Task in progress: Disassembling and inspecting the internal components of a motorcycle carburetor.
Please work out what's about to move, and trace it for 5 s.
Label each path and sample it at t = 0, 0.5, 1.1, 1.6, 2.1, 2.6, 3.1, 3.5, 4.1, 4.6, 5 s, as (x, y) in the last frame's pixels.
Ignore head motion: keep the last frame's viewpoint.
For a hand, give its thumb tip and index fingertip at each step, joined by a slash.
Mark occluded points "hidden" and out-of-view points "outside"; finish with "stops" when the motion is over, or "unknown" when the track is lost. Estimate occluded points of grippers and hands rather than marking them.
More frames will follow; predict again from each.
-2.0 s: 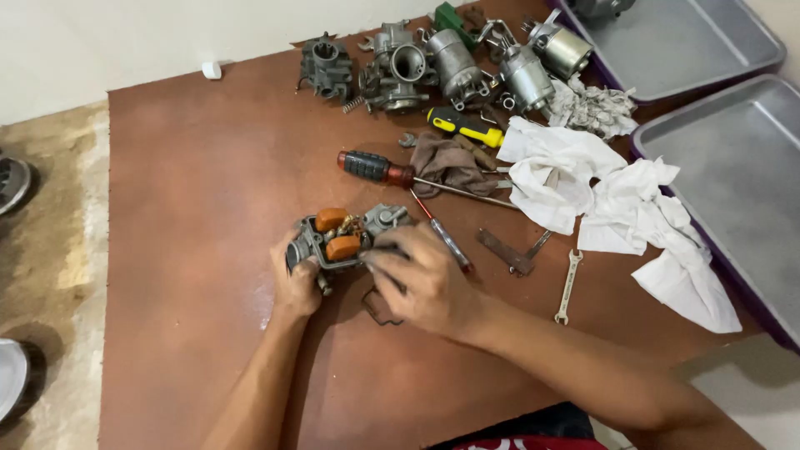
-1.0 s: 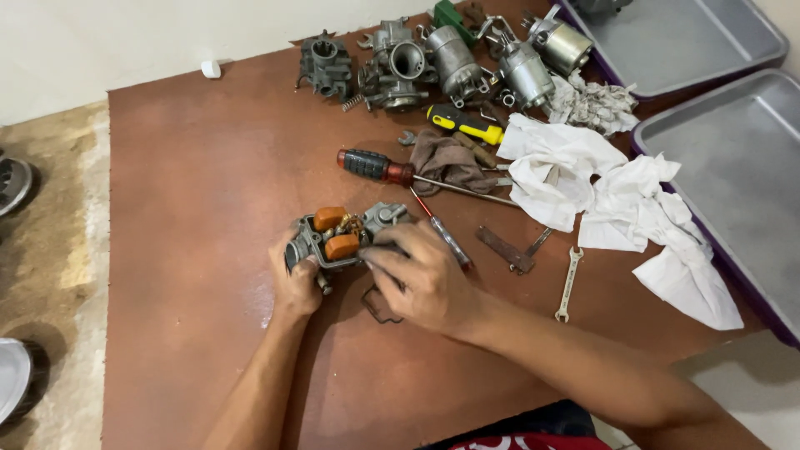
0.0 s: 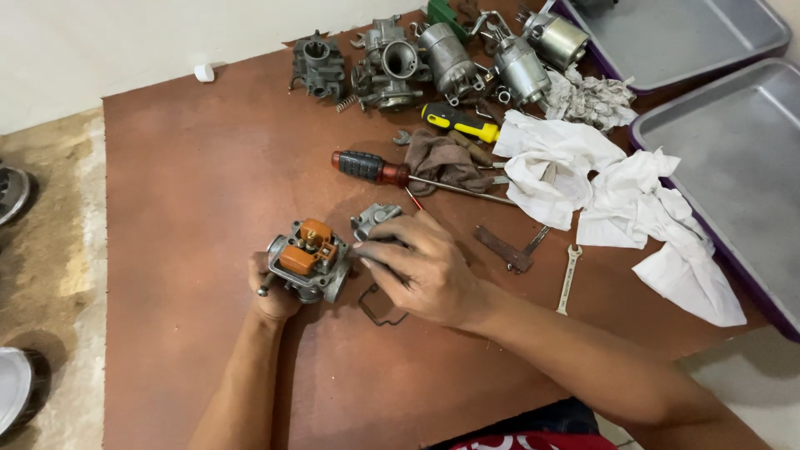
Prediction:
carburetor body with orange floats: (308, 259) (318, 258) (320, 258) (323, 246) (328, 241) (310, 257) (319, 263) (317, 276) (317, 298) stops
folded strip of dark sandpaper: (376, 245) (375, 258) (376, 255) (379, 260) (377, 253) (384, 253) (378, 251) (375, 264) (381, 286) (381, 283) (378, 275)
left hand: (273, 256)/(297, 267) (311, 258)/(309, 265) (305, 250)/(311, 262) (313, 278)/(314, 254) (308, 265)/(323, 226) (276, 255)/(306, 258) (289, 253)/(309, 279) (301, 244)/(316, 268) (302, 268)/(314, 285) (297, 274)/(310, 288) (294, 277)/(307, 288)
right hand: (366, 253)/(357, 249) (359, 266)/(355, 264) (362, 272)/(361, 268) (365, 269)/(366, 270) (364, 263)/(364, 262) (372, 262)/(368, 261) (366, 263)/(362, 263) (365, 273)/(356, 274) (367, 299)/(357, 299) (364, 313)/(350, 296) (362, 328)/(344, 283)

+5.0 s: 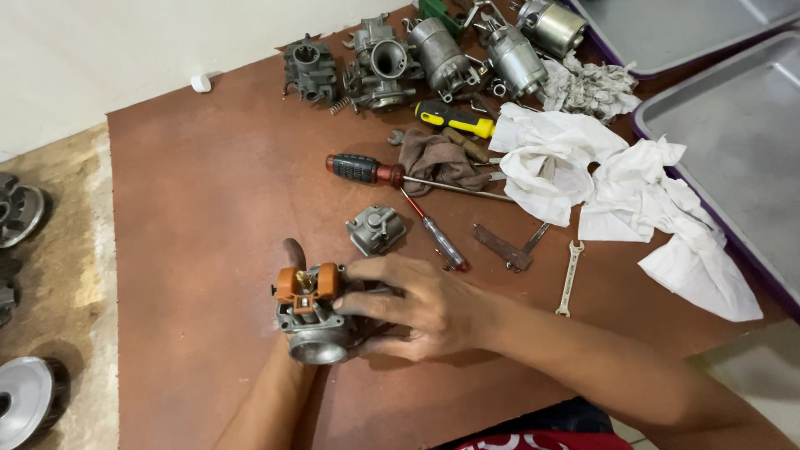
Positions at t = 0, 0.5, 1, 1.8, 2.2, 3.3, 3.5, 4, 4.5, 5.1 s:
carburetor body with orange floats: (314, 311) (329, 295) (330, 293) (324, 328) (328, 348) (345, 379) stops
folded strip of dark sandpaper: (372, 291) hidden hidden hidden hidden (402, 360) (400, 353) (402, 375) stops
left hand: (299, 287)/(312, 297) (297, 288)/(311, 296) (299, 229)/(317, 241) (235, 284)/(264, 275) (314, 362)/(318, 274) (349, 406)/(337, 359) (343, 403)/(336, 361) stops
right hand: (358, 346)/(337, 302) (363, 325)/(349, 274) (373, 312)/(353, 272) (350, 335)/(343, 296) (362, 363)/(344, 331) (390, 373)/(376, 369) (390, 365)/(380, 360) (392, 386)/(374, 383) stops

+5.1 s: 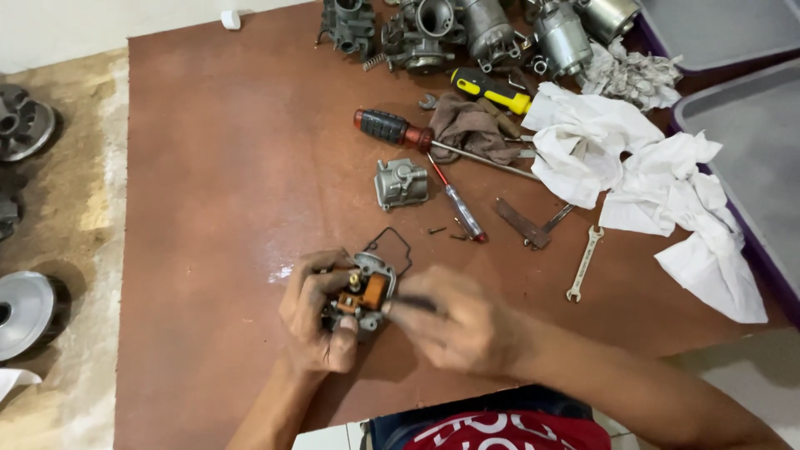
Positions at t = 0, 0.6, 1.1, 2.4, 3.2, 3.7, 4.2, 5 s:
carburetor body with orange floats: (358, 292) (361, 291) (365, 293) (358, 287) (366, 296) (372, 298) (374, 309) (373, 311)
folded strip of dark sandpaper: (411, 302) (415, 298) (423, 284) (415, 313) (414, 325) (417, 328) (424, 314) (428, 302)
left hand: (355, 316)/(353, 278) (355, 314)/(360, 272) (357, 315)/(364, 275) (325, 279)/(349, 243) (365, 304)/(364, 262) (370, 309)/(367, 269) (372, 316)/(370, 274) (380, 321)/(367, 274)
right hand: (399, 310)/(387, 307) (403, 312)/(394, 303) (409, 296)/(404, 275) (401, 331)/(396, 319) (406, 328)/(398, 320) (406, 328)/(398, 324) (411, 316)/(398, 312) (420, 308)/(408, 294)

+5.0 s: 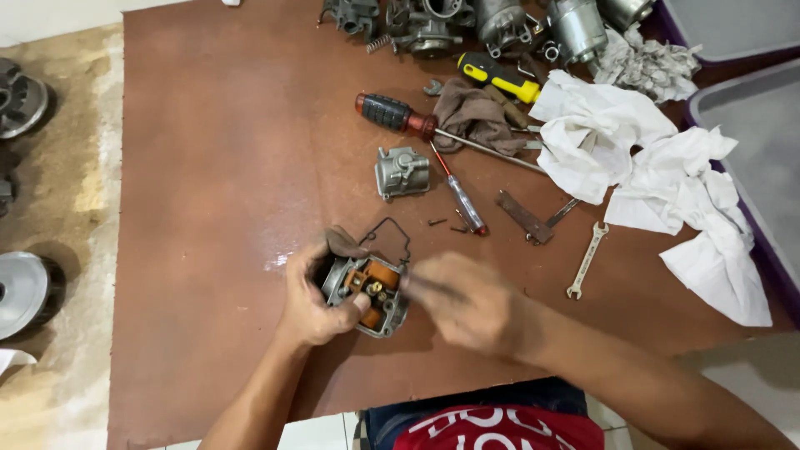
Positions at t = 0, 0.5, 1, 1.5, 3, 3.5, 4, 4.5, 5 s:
carburetor body with orange floats: (369, 294) (367, 290) (364, 285) (368, 287) (351, 93) (350, 86) (353, 82) (354, 87) (358, 91)
folded strip of dark sandpaper: (426, 286) (418, 320) (413, 297) (419, 301) (392, 74) (399, 63) (394, 76) (396, 70) (402, 81)
left hand: (376, 305)/(363, 256) (361, 300)/(364, 257) (356, 293)/(357, 255) (362, 295)/(363, 254) (349, 86)/(345, 66) (344, 79)/(343, 60) (350, 76)/(347, 56) (350, 80)/(347, 60) (354, 85)/(351, 64)
right hand: (418, 292)/(406, 277) (403, 320)/(391, 315) (407, 301)/(392, 294) (405, 302)/(394, 296) (383, 90)/(374, 79) (395, 68)/(383, 67) (373, 75)/(370, 57) (379, 71)/(378, 59) (386, 79)/(381, 73)

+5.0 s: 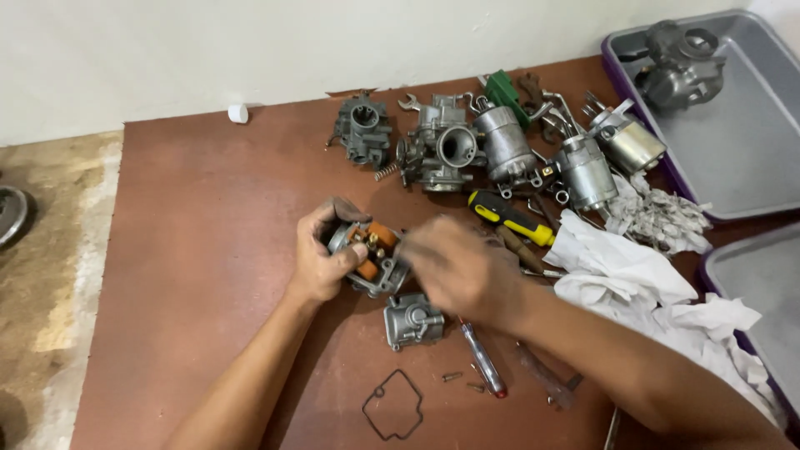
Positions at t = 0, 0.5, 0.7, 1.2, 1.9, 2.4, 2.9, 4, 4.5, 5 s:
carburetor body with orange floats: (371, 254) (368, 247) (367, 247) (369, 255) (369, 255) (372, 256) (367, 252) (370, 256) (371, 256) (333, 269)
folded strip of dark sandpaper: (419, 252) (411, 269) (408, 271) (410, 263) (411, 261) (403, 281) (412, 257) (410, 262) (406, 271) (413, 249)
left hand: (368, 253)/(364, 222) (365, 245)/(361, 216) (367, 247)/(360, 217) (353, 228)/(363, 223) (363, 230)/(363, 220) (364, 229)/(362, 222) (357, 225)/(358, 217) (363, 231)/(362, 221) (361, 230)/(362, 220) (320, 247)/(340, 232)
right hand: (402, 249)/(397, 244) (394, 269)/(393, 258) (399, 268)/(388, 270) (404, 264)/(394, 266) (407, 257)/(397, 261) (397, 284)/(386, 280) (414, 260)/(399, 258) (408, 261)/(396, 259) (410, 274)/(393, 270) (419, 257)/(407, 259)

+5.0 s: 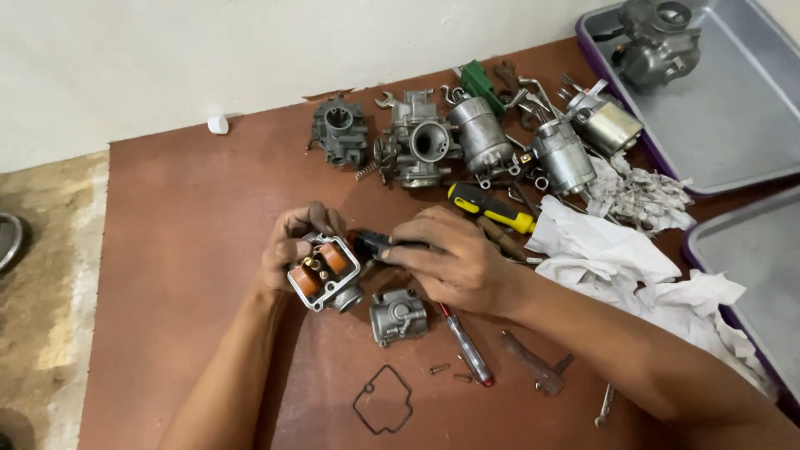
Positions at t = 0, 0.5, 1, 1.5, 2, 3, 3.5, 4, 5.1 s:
carburetor body with orange floats: (324, 271) (329, 284) (341, 292) (341, 275) (346, 282) (340, 273) (343, 280) stops
folded strip of dark sandpaper: (404, 246) (385, 288) (405, 325) (424, 359) (430, 376) stops
left hand: (309, 250)/(329, 234) (319, 265)/(344, 248) (336, 276)/(360, 253) (332, 252)/(354, 237) (300, 199)/(357, 238) (301, 193)/(355, 244) (303, 197)/(359, 248) (309, 204)/(362, 254) (290, 203)/(362, 252)
right hand: (401, 254)/(390, 256) (393, 301)/(368, 294) (394, 279)/(384, 280) (397, 310)/(387, 289) (372, 298)/(358, 251) (375, 290)/(359, 245) (382, 299)/(363, 253) (383, 302)/(364, 260) (383, 302)/(364, 259)

